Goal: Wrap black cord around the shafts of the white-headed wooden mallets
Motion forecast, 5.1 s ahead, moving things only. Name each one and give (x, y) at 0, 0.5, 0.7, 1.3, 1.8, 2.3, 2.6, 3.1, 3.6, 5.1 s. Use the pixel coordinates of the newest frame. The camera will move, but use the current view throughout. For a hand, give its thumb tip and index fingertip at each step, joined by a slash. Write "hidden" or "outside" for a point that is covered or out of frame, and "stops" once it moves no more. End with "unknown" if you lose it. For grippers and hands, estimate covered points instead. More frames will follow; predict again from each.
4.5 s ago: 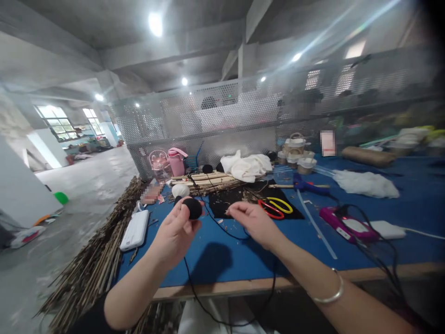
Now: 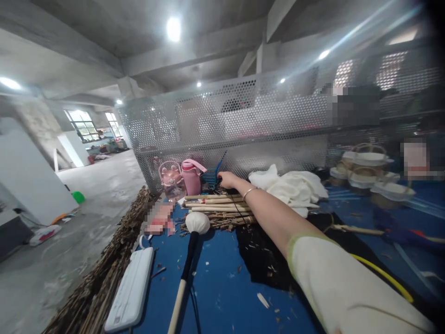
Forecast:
black cord strand: (195, 308) (195, 308) (195, 308) outside outside hidden hidden hidden hidden hidden

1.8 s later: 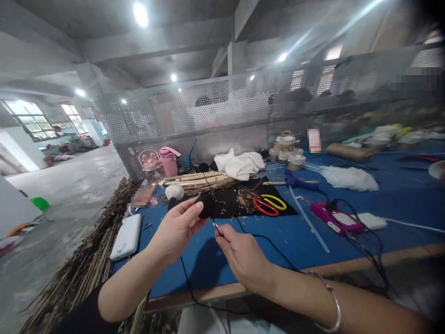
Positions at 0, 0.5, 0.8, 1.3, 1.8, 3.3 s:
ball of black cord: (204, 205) (221, 236) (211, 224) (213, 229) (207, 208) hidden
black cord strand: (212, 308) (188, 278) stops
left hand: (204, 204)/(206, 200) (217, 235)/(220, 219) (218, 229)/(213, 218) (213, 226)/(212, 215) (205, 213)/(202, 203) unknown
right hand: (217, 239)/(214, 243) (226, 212)/(226, 222) (221, 231)/(221, 239) (221, 210)/(219, 218) (216, 219)/(218, 230) (190, 163)/(187, 161)

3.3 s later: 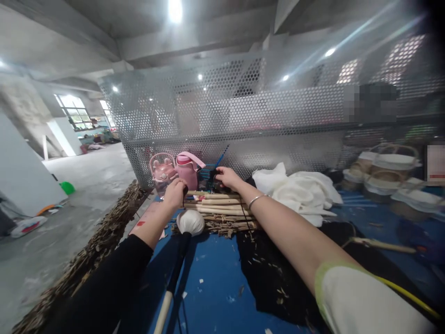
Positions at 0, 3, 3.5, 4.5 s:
small black cord tangle: hidden (204, 290) outside outside

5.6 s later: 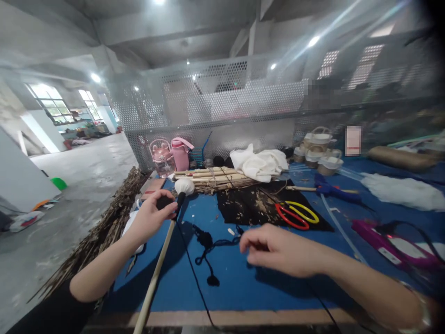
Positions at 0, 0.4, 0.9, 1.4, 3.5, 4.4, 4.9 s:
tangled black cord bundle: hidden hidden hidden (201, 145) (203, 239) (207, 234) (205, 222)
left hand: (179, 203)/(174, 198) (184, 165)/(181, 169) (194, 171)/(195, 173) unknown
right hand: (248, 255)/(244, 254) (225, 188)/(224, 191) (201, 167)/(201, 167) (204, 140)/(205, 138) unknown

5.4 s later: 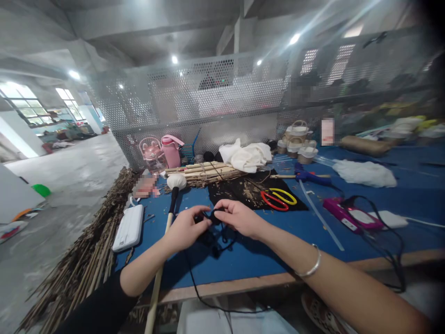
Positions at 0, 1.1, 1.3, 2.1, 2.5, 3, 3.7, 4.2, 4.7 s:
tangled black cord bundle: (202, 225) (183, 221) (196, 225) stops
small black cord tangle: (220, 245) (224, 266) (241, 264) (229, 258) (223, 250) (210, 243) (243, 298) (240, 301) (238, 295)
left hand: (208, 220)/(209, 213) (191, 234)/(194, 230) (251, 280)/(258, 280) (234, 273)/(228, 265) (228, 267)/(225, 259) (214, 259)/(210, 251) (241, 300)/(238, 290) (236, 306)/(231, 295) (238, 294)/(240, 287)
right hand: (215, 212)/(215, 211) (241, 288)/(236, 295) (250, 277)/(247, 284) (239, 264)/(236, 270) (230, 271)/(230, 279) (226, 287)/(230, 295) (232, 282)/(232, 282) (228, 284)/(227, 283) (224, 288)/(228, 291)

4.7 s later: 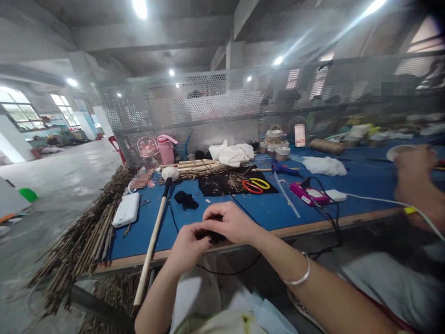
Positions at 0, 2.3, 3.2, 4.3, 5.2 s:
white-headed wooden mallet: (155, 230) (162, 210) (205, 208) (180, 192) (184, 199)
black cord strand: (228, 274) (228, 274) (221, 199) (212, 199) (220, 204)
left hand: (214, 236)/(216, 234) (155, 207)/(155, 208) (214, 203)/(208, 195) (184, 163)/(186, 171) (189, 170)/(193, 179)
right hand: (202, 224)/(205, 229) (173, 171)/(177, 173) (222, 199)/(224, 210) (214, 175)/(221, 177) (201, 186)/(201, 186)

